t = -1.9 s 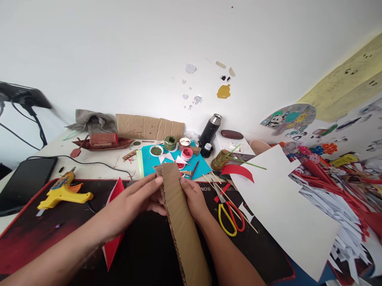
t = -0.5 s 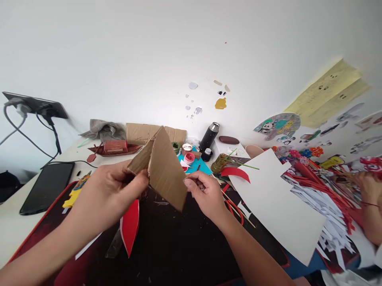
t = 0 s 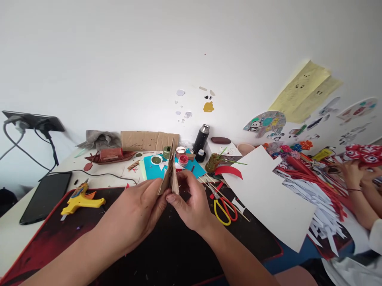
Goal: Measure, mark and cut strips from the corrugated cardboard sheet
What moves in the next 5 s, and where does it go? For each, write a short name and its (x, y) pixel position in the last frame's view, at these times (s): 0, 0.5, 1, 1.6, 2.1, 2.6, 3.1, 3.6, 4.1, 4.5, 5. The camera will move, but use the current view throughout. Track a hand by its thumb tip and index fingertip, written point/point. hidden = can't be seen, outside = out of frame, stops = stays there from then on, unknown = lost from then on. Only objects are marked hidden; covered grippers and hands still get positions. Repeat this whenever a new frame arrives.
corrugated cardboard sheet: (171, 173) (181, 174) (180, 178) (173, 170) (170, 172) (168, 172) (167, 188) (168, 194) (160, 208) (160, 214) (164, 216)
left hand: (167, 190)/(169, 193) (179, 193)/(178, 198) (169, 191)/(162, 203) (163, 185)/(156, 205) (162, 189)/(158, 205) (151, 178)/(143, 194) (157, 185)/(150, 200) (158, 188)/(158, 200) (146, 171)/(134, 191) (160, 175)/(155, 186) (165, 166)/(158, 180)
right hand: (163, 195)/(170, 183) (177, 192)/(175, 188) (171, 196)/(167, 193) (166, 199)/(169, 197) (162, 195)/(162, 195) (164, 192)/(166, 199) (162, 189)/(170, 204) (163, 192)/(160, 185) (171, 183)/(164, 180) (172, 176)/(171, 179) (174, 172)/(177, 183)

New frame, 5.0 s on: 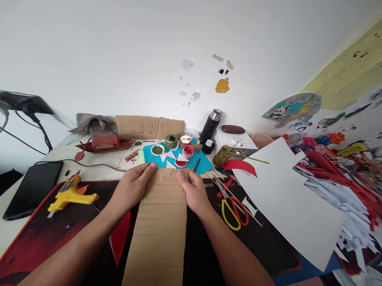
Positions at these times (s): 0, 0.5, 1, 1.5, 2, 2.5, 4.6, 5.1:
corrugated cardboard sheet: (161, 226) (172, 222) (174, 220) (159, 215) (150, 234) (157, 239) (187, 172) (184, 146)
left hand: (164, 163)/(156, 179) (176, 170)/(166, 177) (173, 161)/(174, 162) (179, 184)/(176, 181) (176, 200)/(168, 199) (184, 191)/(171, 198) (149, 144)/(143, 154) (148, 146)/(140, 146)
right hand: (176, 170)/(179, 182) (175, 171)/(181, 183) (191, 166)/(191, 179) (192, 167)/(189, 175) (178, 178)/(179, 181) (178, 179)/(175, 184) unknown

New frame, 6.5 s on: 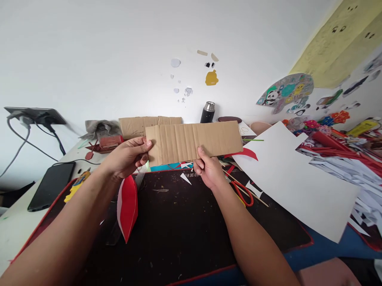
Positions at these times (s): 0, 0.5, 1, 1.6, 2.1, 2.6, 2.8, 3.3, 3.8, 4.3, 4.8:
corrugated cardboard sheet: (193, 141) (192, 142) (192, 143) (196, 141) (198, 140) (199, 140) (201, 140) (198, 142) (194, 147) (193, 156) (182, 162)
left hand: (158, 144)/(147, 149) (155, 138)/(148, 147) (156, 141)/(149, 147) (160, 148)/(151, 154) (162, 144)/(156, 149) (160, 142)/(153, 148) (162, 142)/(155, 150) (168, 150)/(157, 158) (160, 150)/(149, 155) (120, 173)/(118, 167) (125, 183)/(122, 167)
right hand: (198, 145)/(205, 162) (195, 147)/(202, 163) (195, 148)/(201, 162) (195, 147)/(201, 163) (196, 146)/(200, 162) (192, 148)/(198, 159) (191, 149)/(196, 161) (187, 151)/(193, 165) (183, 155)/(190, 170) (169, 167)/(175, 179) (159, 179)/(170, 192)

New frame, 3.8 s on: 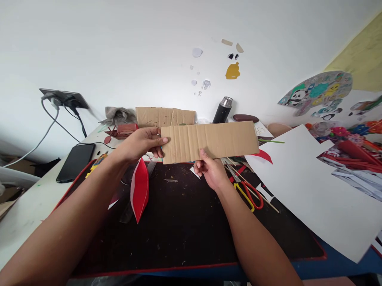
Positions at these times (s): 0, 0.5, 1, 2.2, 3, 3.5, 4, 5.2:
corrugated cardboard sheet: (209, 141) (206, 151) (195, 155) (199, 154) stops
left hand: (175, 141)/(164, 144) (136, 159)/(133, 153) (138, 169)/(137, 153) (138, 170)/(144, 154) (135, 168)/(141, 154) stops
right hand: (198, 148)/(202, 164) (182, 159)/(186, 171) (172, 169)/(180, 183) (172, 171)/(181, 185) (169, 174)/(181, 188) stops

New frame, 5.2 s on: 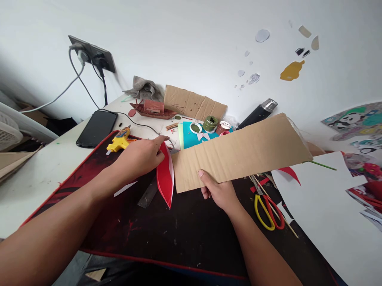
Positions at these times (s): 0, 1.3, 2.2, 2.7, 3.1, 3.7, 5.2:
corrugated cardboard sheet: (238, 155) (238, 155) (238, 154) (238, 155) (241, 154) (245, 170) (194, 204)
red paper boat hull: (165, 174) (166, 174) (166, 174) (166, 173) (166, 171) (164, 160) (154, 164)
left hand: (158, 151)/(165, 139) (158, 151)/(165, 139) (158, 151)/(164, 141) (158, 151)/(164, 139) (158, 149)/(164, 137) (156, 141)/(152, 139) unknown
right hand: (196, 170)/(204, 188) (196, 170)/(204, 188) (196, 170)/(204, 188) (197, 170)/(204, 187) (198, 169)/(205, 187) (211, 176)/(212, 193) (186, 229)/(182, 234)

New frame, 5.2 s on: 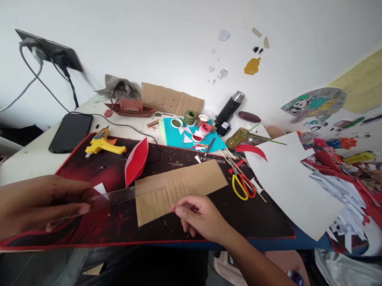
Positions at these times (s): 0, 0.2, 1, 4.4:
clear plastic ruler: hidden (135, 196) (175, 183) (176, 182)
red and yellow scissors: (241, 181) (241, 181) (241, 181) (255, 176)
right hand: (171, 208)/(170, 215) (178, 188)/(176, 188) (204, 171)/(202, 183) (257, 173)/(239, 168)

